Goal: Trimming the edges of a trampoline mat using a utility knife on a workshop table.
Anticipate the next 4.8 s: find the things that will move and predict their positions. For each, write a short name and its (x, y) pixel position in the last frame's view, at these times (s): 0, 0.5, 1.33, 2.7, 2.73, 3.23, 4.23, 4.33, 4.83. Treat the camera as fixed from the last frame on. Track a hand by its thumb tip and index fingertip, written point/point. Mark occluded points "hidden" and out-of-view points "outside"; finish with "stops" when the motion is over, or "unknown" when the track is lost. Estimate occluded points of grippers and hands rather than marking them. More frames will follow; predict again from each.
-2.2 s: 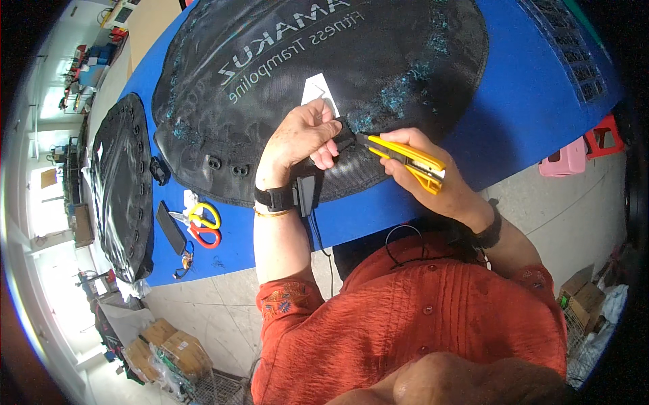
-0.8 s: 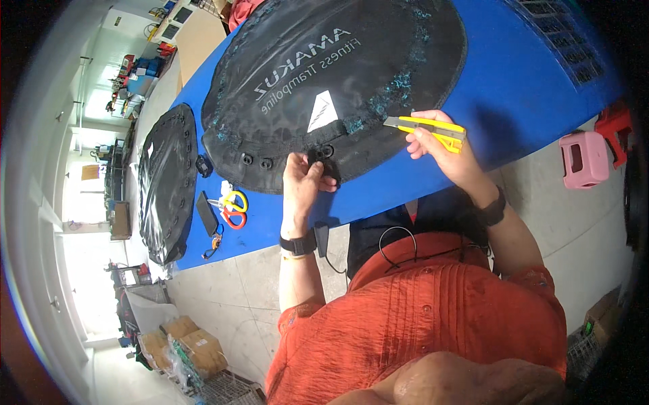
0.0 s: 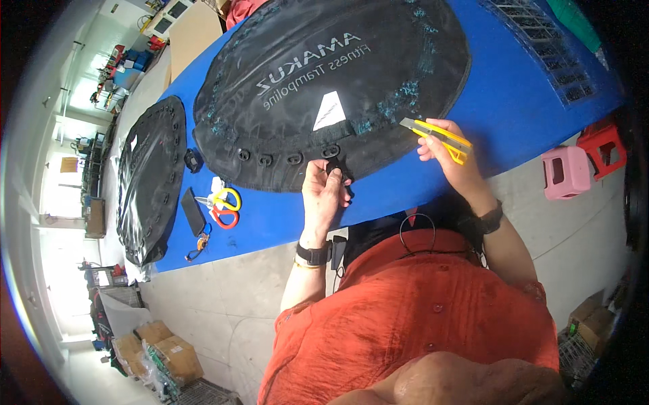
yellow utility knife: (438, 136) (440, 130) (440, 118) (445, 106) stops
small black webbing piece: (338, 172) (344, 173) (355, 168) (395, 175) (397, 175) (458, 160) hidden hidden hidden
left hand: (338, 170)/(331, 167) (341, 174)/(339, 164) (350, 167)/(341, 165) (389, 182)/(386, 175) (390, 182)/(386, 175) (406, 173)/(402, 160) (412, 154)/(410, 150) (426, 154)/(427, 148) (273, 173)/(369, 212)
right hand: (431, 138)/(428, 124) (430, 134)/(428, 119) (440, 118)/(433, 133) (409, 176)/(402, 160) (411, 176)/(404, 161) (467, 165)/(471, 159) (518, 142)/(517, 135) (516, 131)/(515, 123) (515, 107)/(516, 98)

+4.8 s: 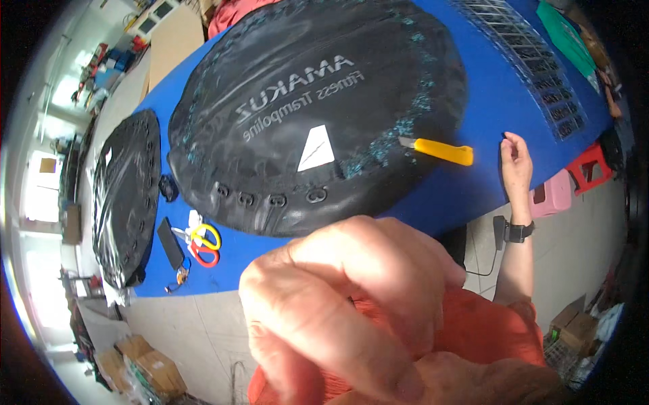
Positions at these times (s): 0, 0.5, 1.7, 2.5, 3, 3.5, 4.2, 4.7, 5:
left hand: outside/(361, 391) (243, 297)/(305, 339) (266, 265)/(317, 323) (217, 323)/(260, 375) (236, 378)/outside (418, 310)/(396, 373) (426, 248)/(414, 234) (329, 226)/(307, 202) (319, 230)/(300, 204)
right hand: (508, 144)/(510, 134) (502, 144)/(505, 127) (504, 144)/(505, 132) (505, 145)/(504, 134) (503, 143)/(502, 132) (509, 141)/(505, 132) (504, 148)/(500, 137) (482, 157)/(483, 146) (477, 162)/(481, 152)

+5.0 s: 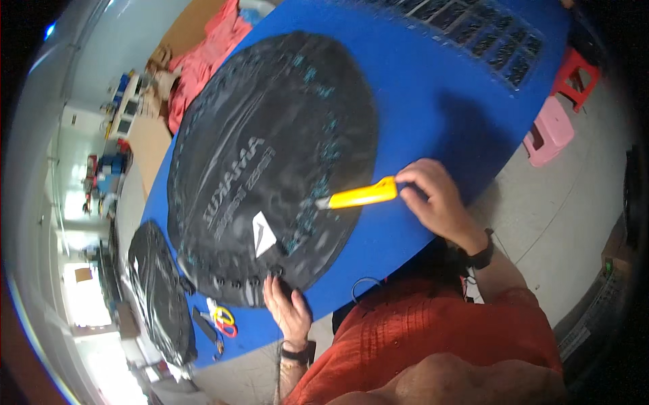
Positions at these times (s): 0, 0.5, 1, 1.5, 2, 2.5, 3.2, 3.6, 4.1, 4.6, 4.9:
yellow utility knife: (359, 195) (359, 195) (359, 195) (359, 195) (359, 195) (359, 195) (355, 190) (361, 190) (346, 187) (353, 187) (349, 184)
long black webbing strip: (270, 257) (270, 257) (270, 257) (270, 257) (270, 257) (270, 257) (287, 239) (286, 244) (281, 247) (281, 243) (280, 235)
left hand: (296, 293)/(274, 278) (291, 293)/(270, 280) (293, 291)/(272, 279) (300, 284)/(279, 272) (301, 280)/(281, 269) (285, 285)/(265, 267) (291, 231)/(283, 223) (290, 234)/(280, 234) (292, 239)/(284, 242) (292, 228)/(287, 236) (292, 210)/(289, 218)
right hand: (408, 190)/(407, 181) (403, 198)/(402, 190) (407, 191)/(405, 188) (409, 176)/(407, 175) (409, 176)/(408, 173) (397, 182)/(397, 164) (370, 199)/(362, 183) (372, 198)/(370, 191) (352, 198)/(360, 188) (350, 197)/(357, 191) (346, 193)/(354, 187)

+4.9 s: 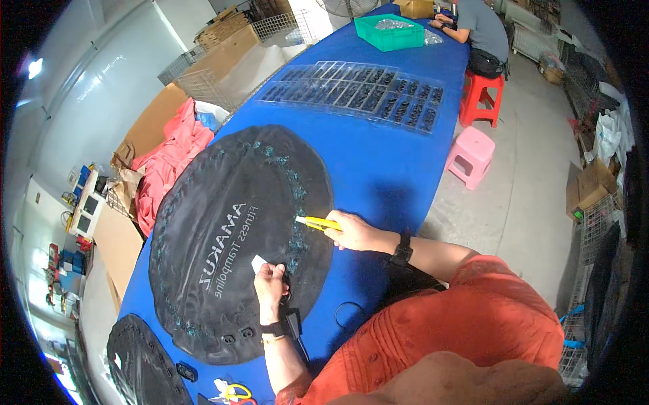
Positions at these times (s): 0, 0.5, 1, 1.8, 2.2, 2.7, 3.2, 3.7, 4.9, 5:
yellow utility knife: (324, 224) (306, 225) (302, 252) (304, 255) (304, 255) (303, 255) (308, 257) (307, 257) (300, 253) (300, 253)
left hand: (281, 265)/(279, 273) (283, 262)/(277, 272) (283, 264)/(278, 271) (279, 274)/(261, 267) (279, 293)/(275, 271) (282, 296)/(270, 278) (210, 260)/(188, 262) (206, 261)/(204, 277) (256, 272)/(224, 267) (264, 277)/(227, 266)
right hand: (324, 232)/(328, 229) (311, 232)/(313, 226) (309, 254)/(298, 244) (309, 259)/(299, 248) (310, 259)/(300, 250) (309, 260)/(299, 253) (315, 262)/(306, 255) (314, 260)/(308, 256) (306, 257)/(297, 252) (306, 257)/(298, 253)

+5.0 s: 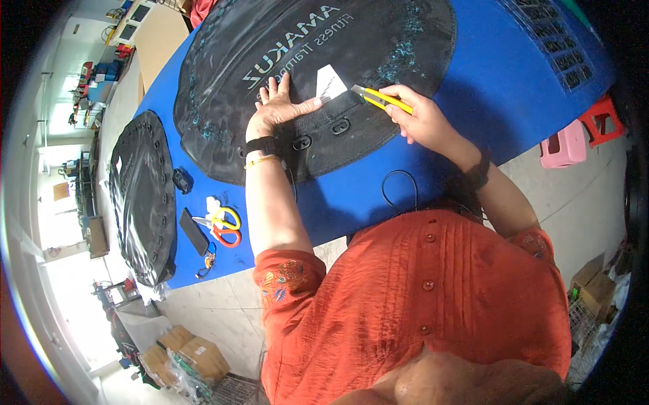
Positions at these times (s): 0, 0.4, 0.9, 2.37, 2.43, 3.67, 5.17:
yellow utility knife: (386, 99) (388, 102) (390, 108) (407, 111) (407, 111) (404, 116) (394, 137)
left hand: (322, 104)/(281, 75) (326, 122)/(285, 74) (325, 121)/(285, 73) (331, 90)/(322, 75) (332, 87)/(327, 72) (272, 105)/(245, 106) (400, 140)/(401, 152)
right hand: (389, 108)/(381, 98) (390, 112)/(381, 98) (394, 116)/(386, 104) (410, 118)/(408, 109) (410, 119)/(408, 110) (407, 127)/(403, 119) (407, 156)/(401, 125)

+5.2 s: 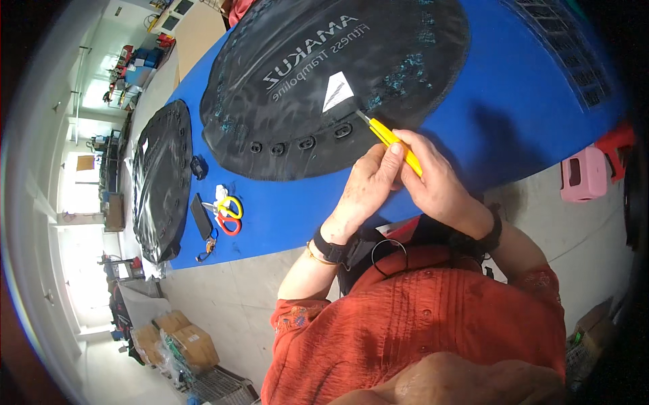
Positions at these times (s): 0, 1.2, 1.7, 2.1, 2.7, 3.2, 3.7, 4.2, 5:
yellow utility knife: (393, 143) (309, 176) (309, 170) (307, 153) (307, 139) stops
long black webbing strip: (340, 111) (330, 112) (369, 84) (365, 89) stops
left hand: (397, 146)/(402, 160) (317, 183)/(305, 175) (308, 183)/(305, 165) (322, 151)/(306, 154) (328, 138)/(308, 145) (335, 137)/(315, 141) (334, 138)/(316, 142) unknown
right hand: (406, 164)/(400, 131) (348, 111)/(342, 103) (364, 55)/(374, 60) (356, 67)/(363, 56) (368, 106)/(369, 87) stops

